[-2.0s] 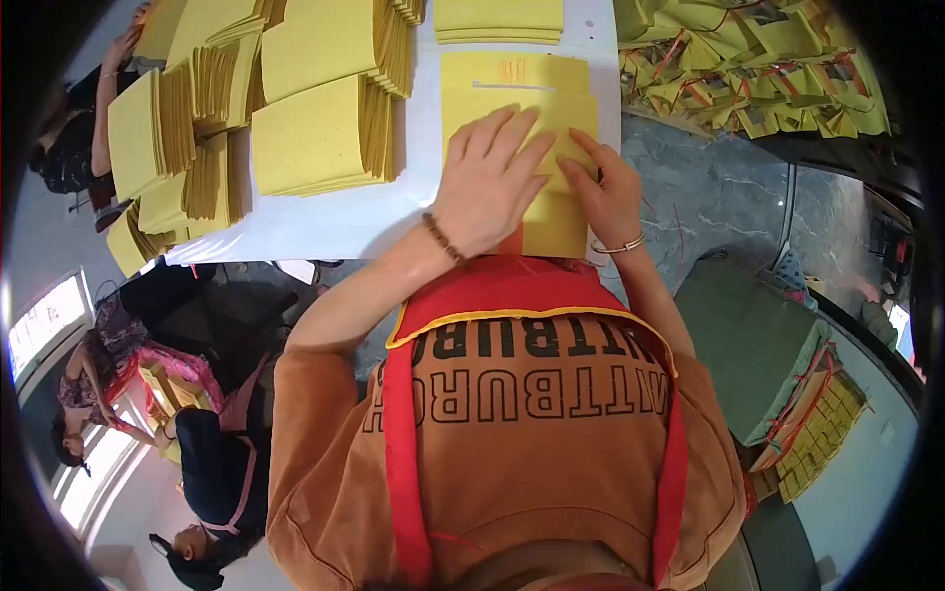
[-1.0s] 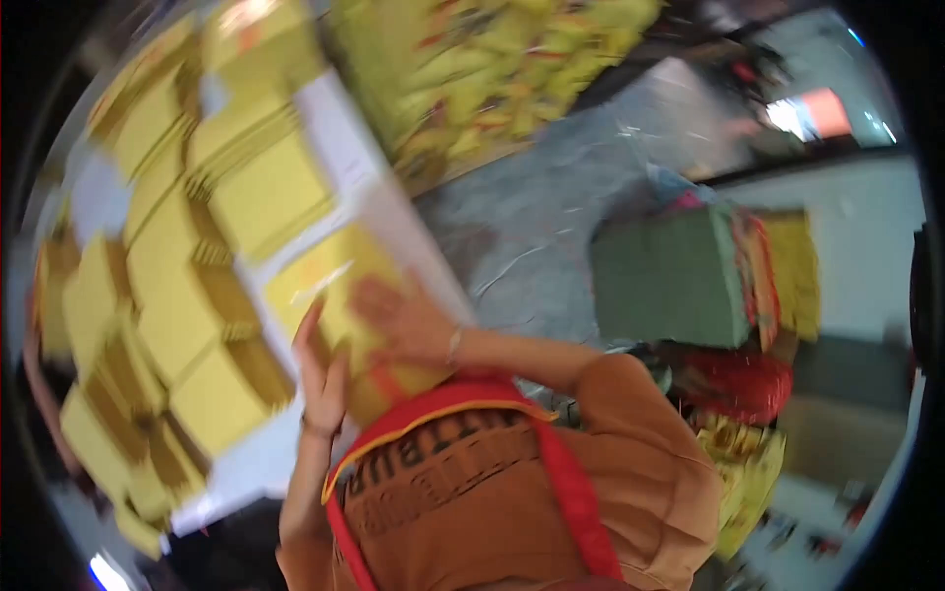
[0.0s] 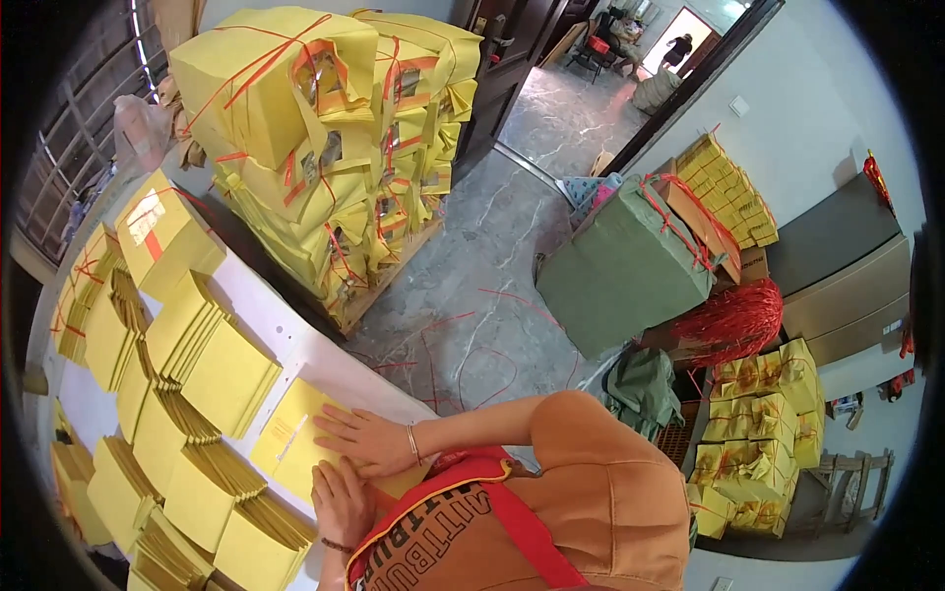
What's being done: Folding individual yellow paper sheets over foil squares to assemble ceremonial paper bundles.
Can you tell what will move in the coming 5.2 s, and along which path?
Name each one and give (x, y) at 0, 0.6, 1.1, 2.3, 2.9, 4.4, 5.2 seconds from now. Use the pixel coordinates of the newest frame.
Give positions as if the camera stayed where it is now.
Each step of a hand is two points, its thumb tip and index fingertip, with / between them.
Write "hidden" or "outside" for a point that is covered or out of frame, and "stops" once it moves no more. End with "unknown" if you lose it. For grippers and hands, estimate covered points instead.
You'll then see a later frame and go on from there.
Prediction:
yellow foil paper bundle: (313, 440) (304, 433) (249, 400) (234, 362) (236, 366) hidden hidden
yellow foil paper bundle: hidden (353, 472) (353, 472) (353, 472) (353, 472) (339, 465) (333, 462)
left hand: (358, 484)/(338, 461) (310, 484)/(294, 452) (242, 451)/(197, 432) (226, 400)/(216, 392) (259, 409)/(237, 382) (385, 522)/(369, 509) (368, 515)/(364, 511)
right hand: (358, 474)/(319, 440) (334, 409)/(322, 389) (283, 386)/(259, 352) (251, 354)/(239, 332) (258, 348)/(247, 330) (375, 436)/(368, 435) (369, 419)/(369, 430)

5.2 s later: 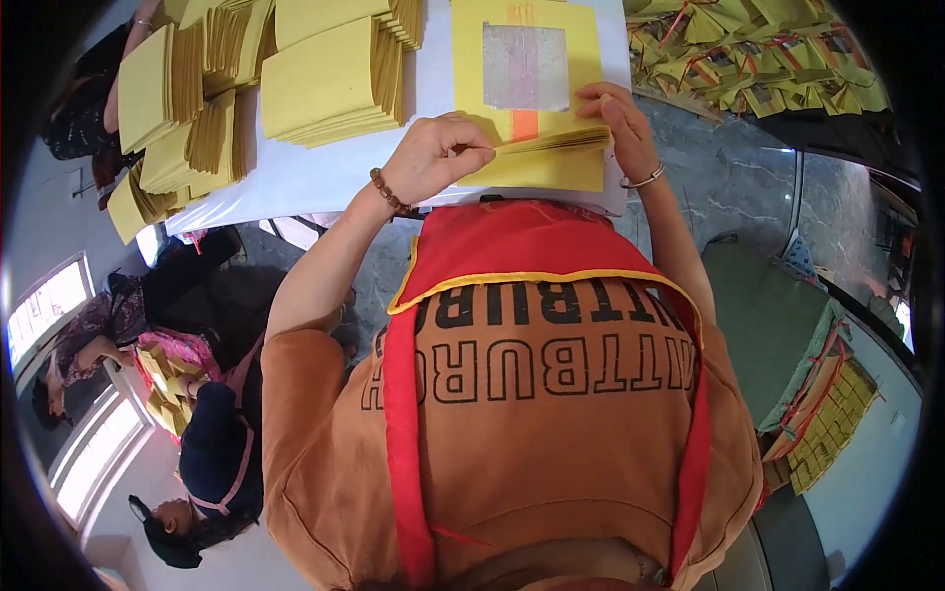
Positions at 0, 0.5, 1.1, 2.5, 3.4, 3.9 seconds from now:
left hand: (486, 156)/(484, 151) (480, 144)/(481, 153) (467, 125)/(482, 90) (477, 110)/(459, 105) (543, 137)/(546, 84) (522, 147)/(527, 83)
right hand: (604, 103)/(581, 113) (620, 117)/(583, 107) (588, 118)/(581, 98) (588, 115)/(596, 90) (531, 131)/(536, 78) (524, 143)/(532, 83)

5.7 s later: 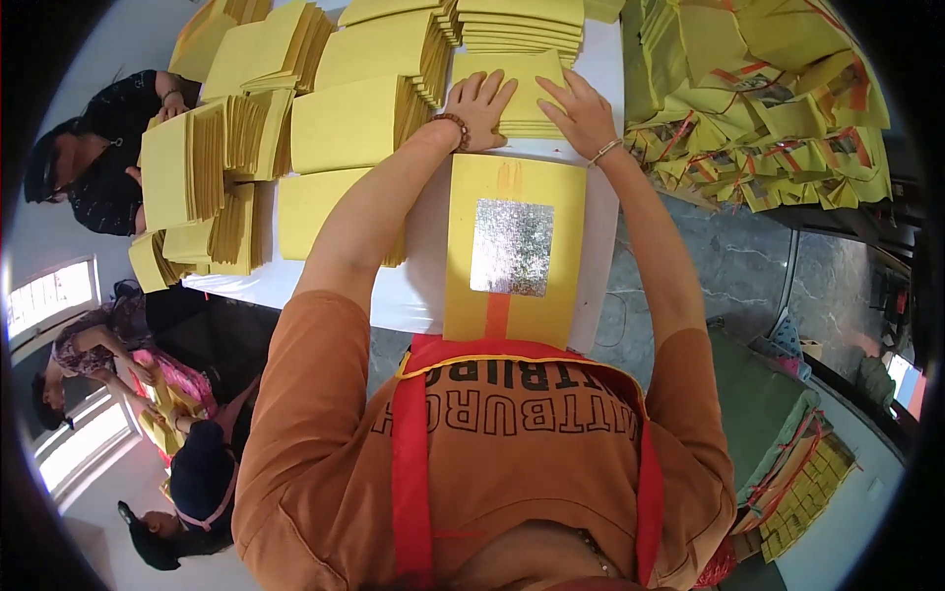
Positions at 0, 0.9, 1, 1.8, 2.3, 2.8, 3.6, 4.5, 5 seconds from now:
left hand: (500, 140)/(511, 81) (486, 221)/(513, 186) (483, 242)/(511, 212) (476, 330)/(499, 308) (476, 313)/(472, 306) (475, 306)/(472, 298) (463, 278)/(476, 255) (462, 259)/(460, 262) (462, 254)/(451, 241)
right hand: (544, 108)/(545, 84) (541, 104)/(538, 97) (540, 102)/(538, 95) (559, 277)/(557, 266) (570, 276)/(555, 270) (575, 270)/(557, 265) (567, 281)/(568, 264) (563, 289)/(570, 253) (560, 274)/(567, 244)

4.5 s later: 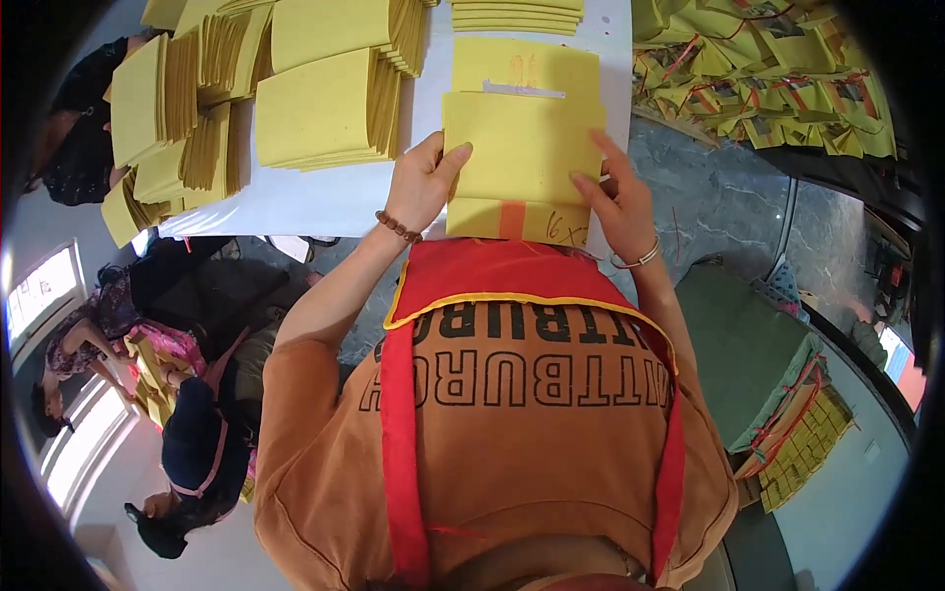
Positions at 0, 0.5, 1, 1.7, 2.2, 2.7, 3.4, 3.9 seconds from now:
yellow foil paper bundle: (524, 133) (521, 128) (524, 125) (524, 118) (524, 123) (547, 48) outside outside
left hand: (465, 148)/(461, 156) (466, 143)/(452, 132) (543, 184)/(548, 132) (517, 179)/(519, 114) (509, 199)/(537, 154) (484, 91)/(530, 51) outside (493, 38)/outside
right hand: (581, 180)/(587, 142) (576, 165)/(581, 136) (574, 163)/(581, 134) (520, 178)/(535, 123) (526, 174)/(536, 122) (627, 111)/(624, 76) (577, 19)/(578, 3) (574, 10)/(570, 1)

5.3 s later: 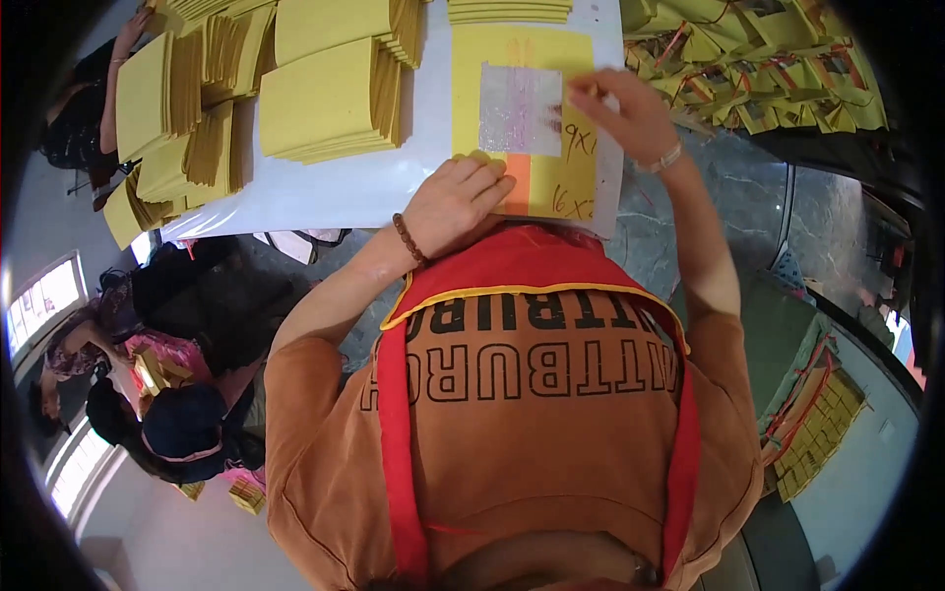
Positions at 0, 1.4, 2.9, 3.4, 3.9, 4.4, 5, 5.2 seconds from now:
yellow foil paper bundle: (523, 124) (529, 109) (526, 106) (528, 108) (529, 106) (527, 97) (533, 91) outside
left hand: (491, 213)/(515, 179) (474, 165)/(491, 131) (482, 113)/(466, 120) (550, 143)/(539, 95) (545, 151)/(533, 102) (513, 161)/(542, 123) (507, 134)/(539, 104) (481, 14)/outside
right hand: (575, 97)/(572, 81) (581, 164)/(578, 149) (582, 130)/(591, 108) (581, 131)/(592, 110) (545, 148)/(549, 103) (540, 149)/(550, 102) (597, 131)/(601, 92) (626, 128)/(638, 102)

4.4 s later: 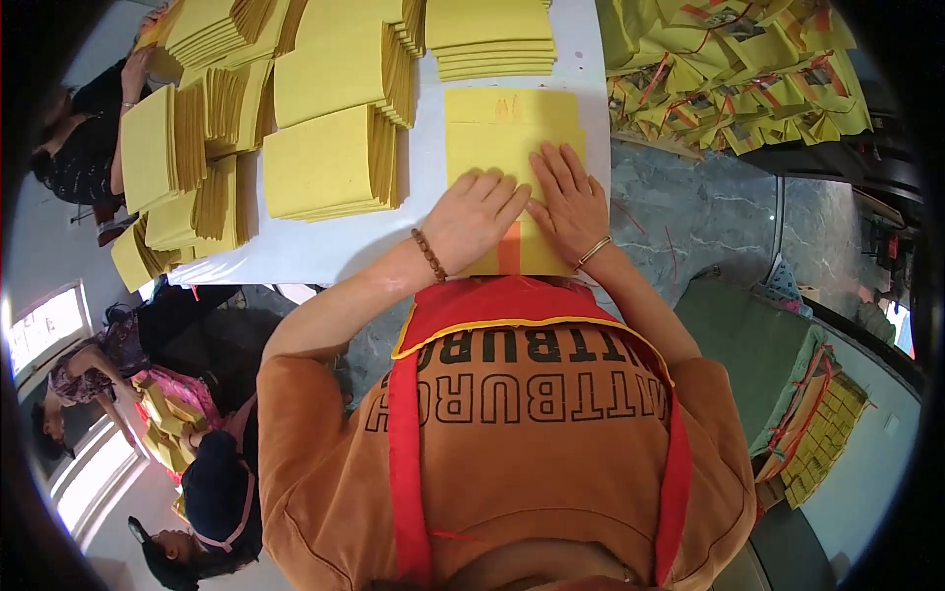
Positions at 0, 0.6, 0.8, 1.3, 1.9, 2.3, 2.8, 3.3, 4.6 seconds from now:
yellow foil paper bundle: (514, 154) (526, 151) (522, 38) (490, 11) (491, 21) (488, 29) (490, 21) (493, 25) hidden
yellow foil paper bundle: (517, 256) (517, 256) (517, 256) (517, 256) (517, 256) (517, 256) (517, 256) (516, 183) (515, 184)
left hand: (503, 219)/(529, 181) (497, 194)/(524, 164) (466, 78)/(502, 48) (461, 32)/(487, 14) (477, 59)/(481, 26) (481, 89)/(483, 38) (473, 70)/(487, 22) (500, 215)/(509, 189) (476, 230)/(468, 232)
right hand: (529, 202)/(536, 156) (582, 182)/(584, 143) (609, 174)/(621, 146) (574, 185)/(575, 165) (570, 69)/(565, 50) (522, 40)/(528, 18) (582, 70)/(578, 52) (552, 198)/(551, 185) (590, 173)/(553, 183)

